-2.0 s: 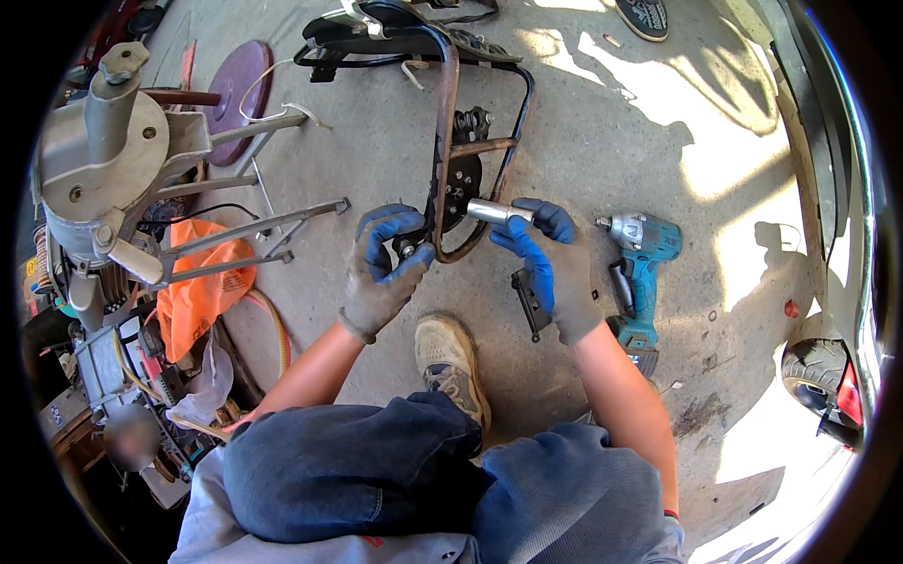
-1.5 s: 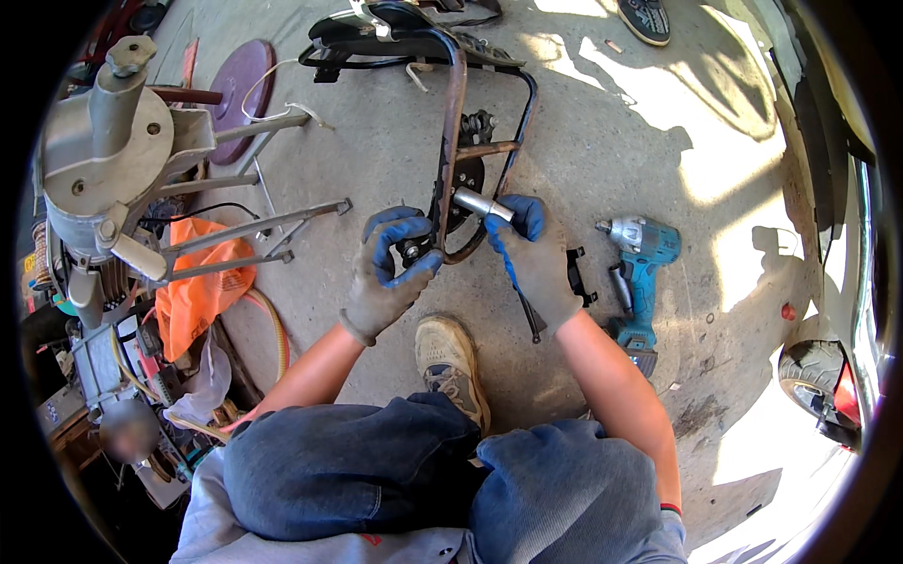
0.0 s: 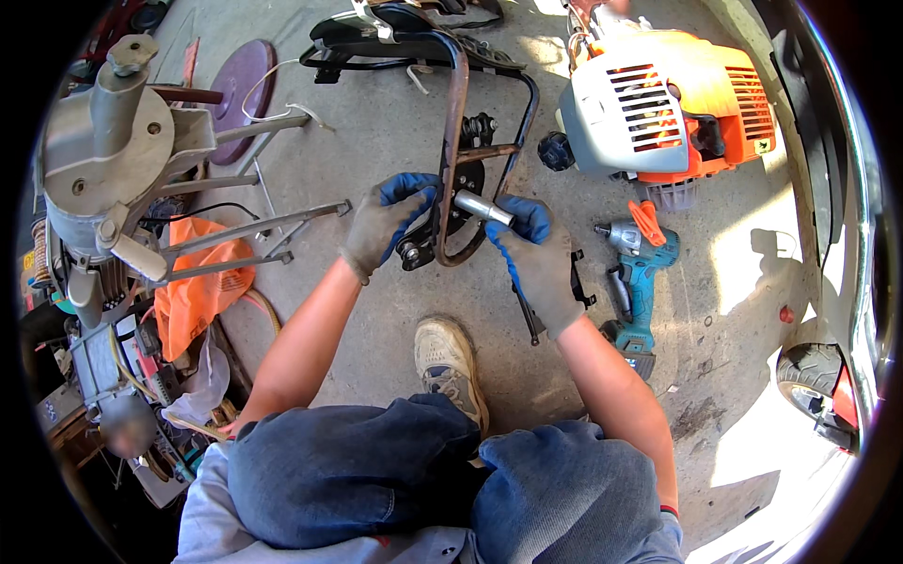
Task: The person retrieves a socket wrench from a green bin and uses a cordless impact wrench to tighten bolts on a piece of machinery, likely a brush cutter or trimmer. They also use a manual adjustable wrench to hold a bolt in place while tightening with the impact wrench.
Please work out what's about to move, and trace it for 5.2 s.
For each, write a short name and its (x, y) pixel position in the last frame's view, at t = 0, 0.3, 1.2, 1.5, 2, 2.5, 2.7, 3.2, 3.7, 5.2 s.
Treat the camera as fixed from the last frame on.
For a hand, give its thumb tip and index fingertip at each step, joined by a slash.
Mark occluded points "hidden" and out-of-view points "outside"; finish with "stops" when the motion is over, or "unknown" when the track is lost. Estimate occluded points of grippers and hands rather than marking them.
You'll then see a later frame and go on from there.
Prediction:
teal cordless impact wrench: (639, 279) (639, 279) (638, 289) (644, 331) (615, 358) (605, 380) (605, 380) (614, 332) (601, 358) (593, 335)
shiny silver deep socket: (483, 207) (511, 223) (524, 283) (533, 264) (551, 263) (589, 273) (554, 295) (557, 258) (565, 264) (552, 236)
dark gray deep socket: (619, 292) (619, 292) (619, 292) (619, 292) (619, 292) (751, 228) (653, 240) (623, 243) stops
left hand: (425, 194)/(436, 187) (382, 188)/(382, 168) (538, 301)/(547, 282) (517, 252)/(540, 263) (551, 248)/(570, 263) (599, 287)/(608, 293) (565, 305)/(577, 316) (568, 259)/(590, 273) (571, 257)/(597, 271) (517, 304)/(519, 293)
right hand: (492, 226)/(499, 205) (529, 243)/(529, 228) (631, 286)/(647, 271) (631, 333)/(637, 307) (588, 357)/(599, 330) (742, 236)/(760, 227) (661, 259)/(670, 228) (609, 307)/(616, 273) (590, 376)/(596, 343) (602, 316)/(584, 307)

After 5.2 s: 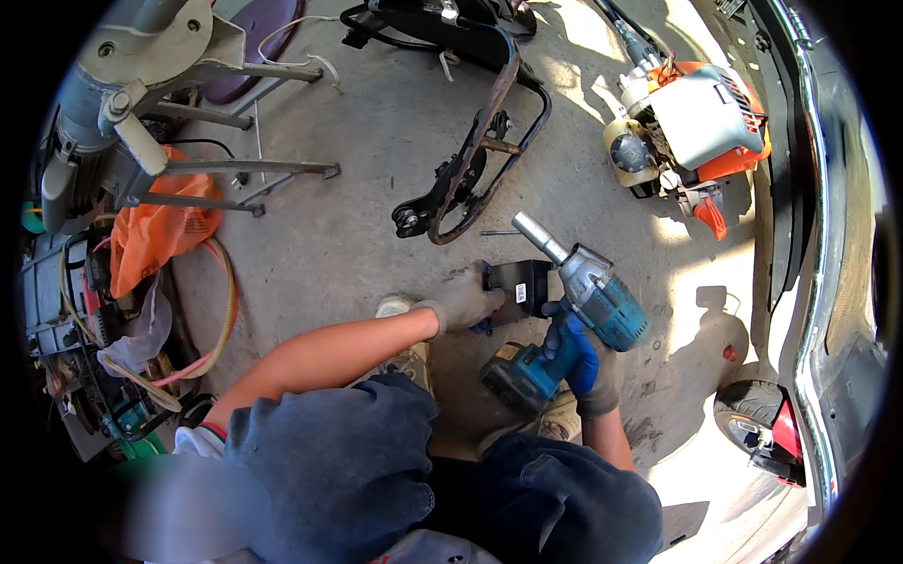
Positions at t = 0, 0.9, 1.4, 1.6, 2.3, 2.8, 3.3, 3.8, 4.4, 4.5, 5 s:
teal cordless impact wrench: (571, 327) (510, 283) (547, 329) (538, 325) stops
shiny silver deep socket: (539, 237) (472, 194) (520, 240) stops
black metal bracket plate: (516, 289) (341, 257) stops
ratchet wrench with dark handle: hidden hidden hidden hidden hidden hidden hidden (132, 459) (154, 438) stops
left hand: (483, 299)/(485, 290) (326, 245)/(310, 219) (323, 286)/(306, 250) (288, 380)/(270, 352) outside outside outside (147, 489)/(150, 489) (125, 458)/(133, 458) stops
right hand: (571, 318)/(552, 310) (556, 285)/(523, 285) (558, 324)/(556, 334) (617, 344)/(627, 346) (504, 464)/(534, 455) (178, 477)/(188, 478) (157, 454)/(161, 454) (119, 445)/(122, 443) (159, 442)/(161, 432) (161, 444)/(162, 434) (161, 435)/(162, 431)

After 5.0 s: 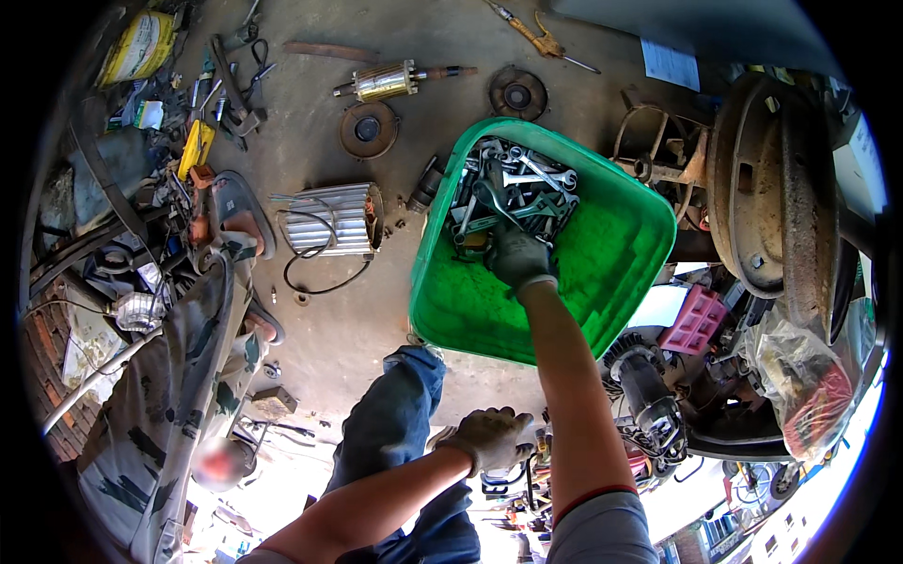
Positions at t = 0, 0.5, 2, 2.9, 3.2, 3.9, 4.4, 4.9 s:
silver adjustable wrench: hidden hidden (482, 552) (482, 544) (499, 543) (532, 493) stops
ratchet wrench with dark handle: (502, 213) (522, 207) hidden hidden hidden hidden hidden hidden
left hand: (526, 449)/(523, 420) (533, 452)/(529, 420) (484, 548)/(478, 547) (482, 546)/(483, 542) (500, 545)/(501, 540) (529, 495)/(534, 491) (529, 489)/(534, 483) (530, 486)/(534, 484)
right hand: (496, 247)/(500, 227) (569, 241)/(564, 256) outside outside (454, 561)/(457, 558) (489, 506)/(490, 502) (492, 491)/(488, 489) (489, 489)/(487, 487)

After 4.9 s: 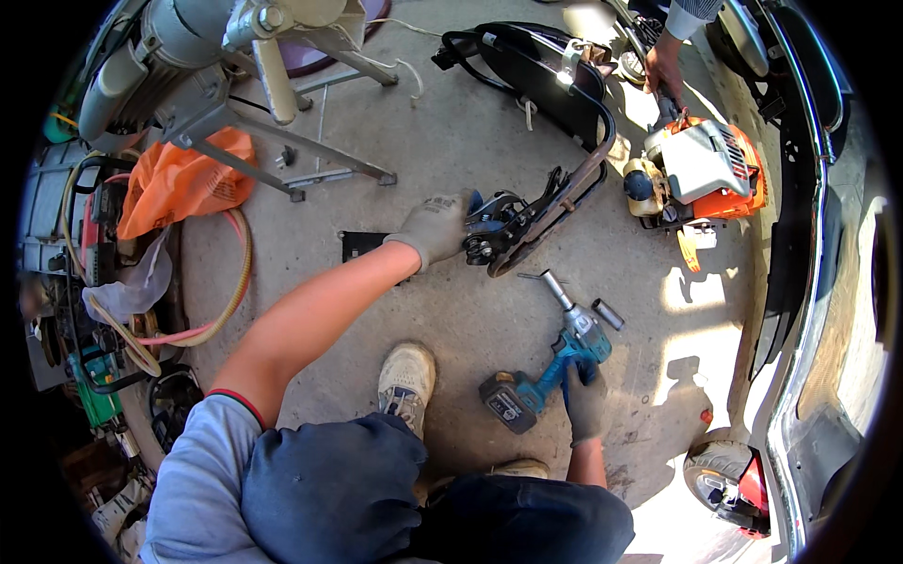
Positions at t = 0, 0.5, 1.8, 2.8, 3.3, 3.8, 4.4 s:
teal cordless impact wrench: (555, 369) (557, 368) (562, 343) stops
shiny silver deep socket: (557, 289) (557, 289) (550, 257) stops
left hand: (472, 224)/(473, 204) (463, 240)/(471, 214) (462, 247)/(465, 221) (469, 250)/(473, 212) (475, 257)/(474, 222) stops
right hand: (571, 362)/(570, 367) (557, 366)/(559, 376) (568, 323)/(563, 314) (563, 315)/(560, 308) stops

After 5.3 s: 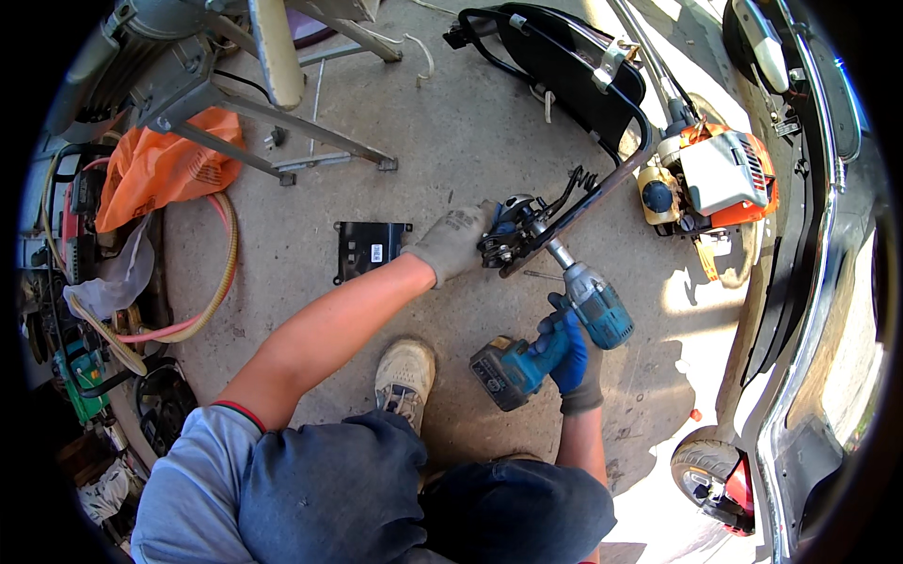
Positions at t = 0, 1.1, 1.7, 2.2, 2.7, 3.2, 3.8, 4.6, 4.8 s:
teal cordless impact wrench: (562, 336) (558, 332) (554, 339) (554, 388) (555, 417) (551, 418) (578, 431) (593, 428) (593, 428)
shiny silver deep socket: (559, 252) (554, 244) (560, 247) (568, 313) (561, 349) (559, 354) (611, 369) (629, 374) (630, 375)
black metal bracket plate: (371, 248) (371, 248) (371, 248) (371, 248) (371, 248) (371, 248) (371, 248) (381, 235) (433, 184)
silver adjustable wrench: (505, 213) (505, 209) (477, 199) (414, 261) (443, 328) (465, 356) (468, 363) stops
left hand: (492, 246)/(490, 219) (478, 244)/(492, 196) (492, 214)/(485, 186) (443, 227)/(441, 218) (457, 305)/(458, 295) (458, 351)/(462, 345) (473, 360)/(453, 333) (382, 259)/(383, 207) (424, 183)/(444, 181)
right hand: (568, 313)/(555, 304) (565, 307)/(555, 301) (574, 316)/(547, 309) (574, 367)/(551, 362) (566, 389)/(552, 388) (557, 398)/(546, 398) (601, 411)/(582, 408) (595, 421)/(598, 426) (594, 419)/(599, 425)

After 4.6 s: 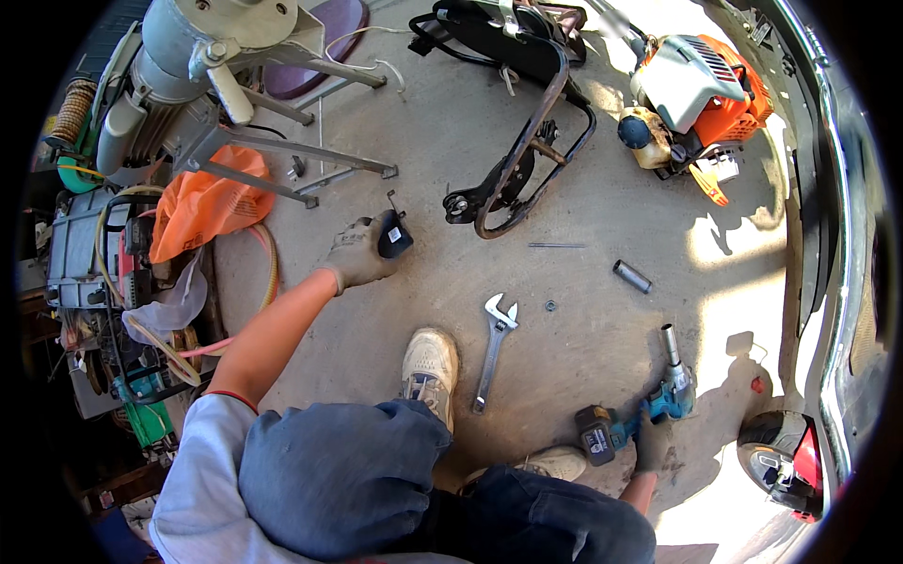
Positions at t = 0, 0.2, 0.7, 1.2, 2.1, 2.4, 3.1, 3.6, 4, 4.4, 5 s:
teal cordless impact wrench: (643, 413) (644, 413) (641, 414) (638, 415) (634, 409) (638, 411) (564, 378) (614, 398) (601, 402) (600, 394) (594, 395)
shiny silver deep socket: (670, 344) (672, 345) (671, 342) (670, 342) (676, 345) (679, 350) (530, 353) (434, 297) stops
black metal bracket plate: (394, 234) (423, 177) (476, 164) (490, 153) (361, 266) (360, 294) (352, 293) stops
long thin screwdriver bit: (557, 245) (557, 245) (557, 245) (557, 245) (557, 245) (557, 245) (557, 245) (562, 246) (569, 244) (580, 261) (577, 296)
left hand: (398, 255)/(394, 210) (413, 176)/(438, 175) (456, 149)/(484, 158) (477, 144)/(503, 148) (371, 298)/(357, 245) (368, 320)/(356, 274) (510, 346)/(538, 315) (525, 291)/(542, 263) (563, 262)/(570, 253) (583, 260)/(601, 271) (587, 299)/(593, 312)
right hand: (644, 405)/(649, 411) (643, 403)/(651, 410) (642, 400)/(653, 408) (640, 401)/(655, 404) (634, 397)/(650, 403) (640, 395)/(645, 393) (550, 388)/(562, 371) (605, 392)/(614, 384) (605, 394)/(606, 384) (600, 384)/(604, 366) (588, 385)/(598, 370)

